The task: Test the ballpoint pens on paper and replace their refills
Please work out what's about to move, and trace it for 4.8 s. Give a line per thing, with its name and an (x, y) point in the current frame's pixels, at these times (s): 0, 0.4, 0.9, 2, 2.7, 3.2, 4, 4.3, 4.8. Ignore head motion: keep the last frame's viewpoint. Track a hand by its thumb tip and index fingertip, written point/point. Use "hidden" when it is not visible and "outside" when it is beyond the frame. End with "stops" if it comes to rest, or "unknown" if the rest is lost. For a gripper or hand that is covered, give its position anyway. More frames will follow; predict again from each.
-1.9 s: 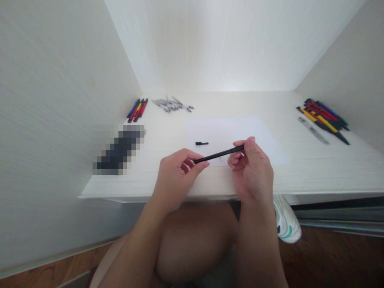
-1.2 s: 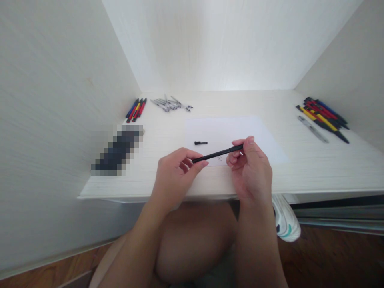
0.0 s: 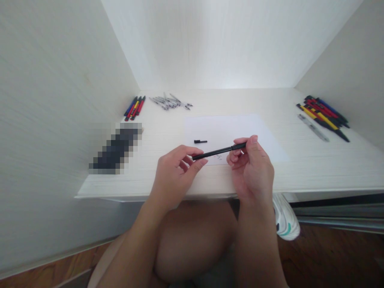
black pen barrel: (211, 154) (211, 153) (212, 153) (212, 154) (211, 154) (211, 154) (198, 146) (186, 143) (183, 144)
black pen tip section: (241, 146) (241, 145) (241, 145) (242, 145) (241, 146) (242, 145) (251, 146) (256, 146) (255, 145)
thin pen refill: hidden hidden hidden hidden hidden hidden (231, 145) (239, 143) (237, 143)
left hand: (204, 159)/(203, 157) (204, 159)/(204, 158) (200, 153)/(200, 166) (204, 156)/(201, 164) (199, 152)/(197, 167) (203, 159)/(199, 155) (192, 146)/(187, 145) (184, 141)/(177, 141) (180, 143)/(170, 137)
right hand: (257, 130)/(238, 143) (258, 130)/(238, 143) (255, 131)/(236, 143) (255, 131)/(238, 143) (256, 131)/(237, 143) (255, 131)/(239, 143) (269, 130)/(249, 141) (274, 135)/(255, 142) (271, 136)/(254, 141)

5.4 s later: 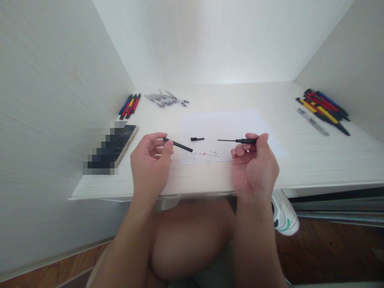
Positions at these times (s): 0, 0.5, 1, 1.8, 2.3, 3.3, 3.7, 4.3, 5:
black pen tip section: (250, 141) (249, 141) (240, 140) (223, 144) (224, 143) (246, 138) (245, 140) (240, 136) (232, 138)
thin pen refill: (231, 140) (231, 141) (221, 143) (207, 153) (207, 151) (199, 143) (176, 132) (199, 150) (199, 152)
left hand: (174, 141)/(167, 136) (175, 148)/(171, 147) (168, 154)/(168, 154) (200, 158)/(201, 160) (197, 157)/(200, 159) (191, 155)/(194, 153) (186, 143)/(184, 142) (189, 156)/(193, 157) (193, 156)/(196, 158)
right hand: (267, 128)/(250, 137) (269, 127)/(250, 137) (257, 126)/(240, 138) (222, 136)/(219, 142) (225, 134)/(222, 151) (257, 128)/(243, 133) (257, 128)/(246, 132) (247, 130)/(241, 133) (238, 131)/(232, 134)

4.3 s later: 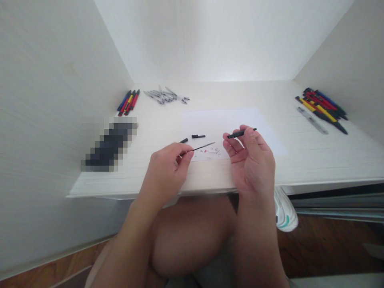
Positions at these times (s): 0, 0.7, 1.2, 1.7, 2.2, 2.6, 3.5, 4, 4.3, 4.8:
left hand: (190, 153)/(193, 154) (193, 153)/(197, 155) (192, 149)/(193, 148) (194, 148)/(194, 146) (197, 150)/(197, 148) (197, 152)/(199, 149) (200, 152)/(201, 150) (200, 152)/(200, 150) (199, 151)/(199, 150) (202, 152)/(202, 153)
right hand: (249, 127)/(241, 131) (239, 128)/(233, 131) (242, 128)/(237, 130) (244, 127)/(238, 130) (245, 128)/(239, 131) (243, 128)/(239, 133) (243, 128)/(239, 135) (242, 127)/(238, 135) (241, 128)/(237, 135) (240, 129)/(237, 139)

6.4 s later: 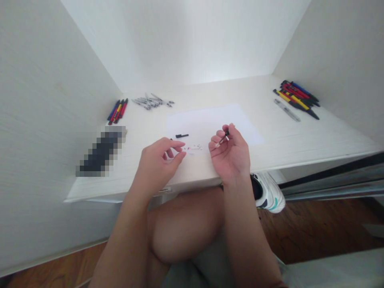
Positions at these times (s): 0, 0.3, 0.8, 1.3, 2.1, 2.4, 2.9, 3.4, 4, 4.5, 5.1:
black pen tip section: (226, 134) (229, 132) (220, 130) (211, 127) (188, 137) (195, 127) (197, 119) (206, 103) (205, 105) (207, 109) (204, 109)
left hand: (183, 152)/(185, 147) (186, 153)/(190, 150) (189, 154)/(195, 153) (190, 152)/(194, 157) (191, 153)/(194, 156) (191, 152)/(195, 155) (191, 149)/(195, 154) (193, 144)/(200, 145) (200, 122)/(200, 128) (203, 116)/(200, 115) (197, 115)/(194, 116)
right hand: (228, 121)/(226, 128) (227, 127)/(226, 130) (218, 126)/(220, 129) (202, 133)/(208, 139) (194, 145)/(201, 145) (197, 133)/(203, 132) (196, 127)/(203, 124) (202, 107)/(207, 103) (202, 107)/(207, 105) (198, 109)/(207, 105) (194, 108)/(203, 107)

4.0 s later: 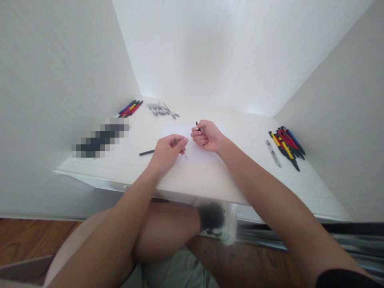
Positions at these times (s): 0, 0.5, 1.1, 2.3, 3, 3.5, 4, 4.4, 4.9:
left hand: (187, 141)/(187, 146) (193, 137)/(191, 135) (189, 134)/(187, 134) stops
right hand: (196, 129)/(200, 128) (193, 129)/(201, 128) (189, 127)/(196, 129) (188, 127)/(194, 129) stops

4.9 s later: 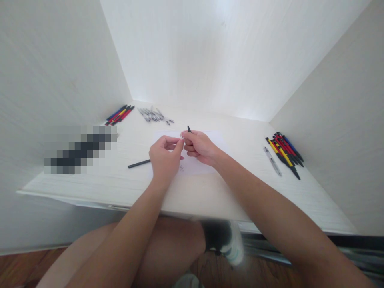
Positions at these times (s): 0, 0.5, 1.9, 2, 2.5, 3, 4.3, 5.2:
black pen barrel: (140, 163) (140, 163) (154, 160) (155, 158) (145, 159) (161, 164) (167, 151) (169, 155)
black pen tip section: (190, 130) (190, 130) (191, 131) (192, 132) (191, 133) (188, 138) (188, 143) (187, 148)
left hand: (183, 140)/(180, 142) (187, 141)/(180, 137) (160, 161)/(161, 160) (161, 161)/(161, 161) (152, 158)/(151, 160) (166, 162)/(166, 166) (172, 151)/(174, 154) (176, 155)/(178, 159)
right hand: (180, 136)/(188, 138) (182, 140)/(190, 140) (187, 142)/(196, 140) (187, 142)/(196, 140) (188, 144)/(198, 141) (185, 150)/(196, 146) (185, 155)/(195, 151) (185, 162)/(192, 160)

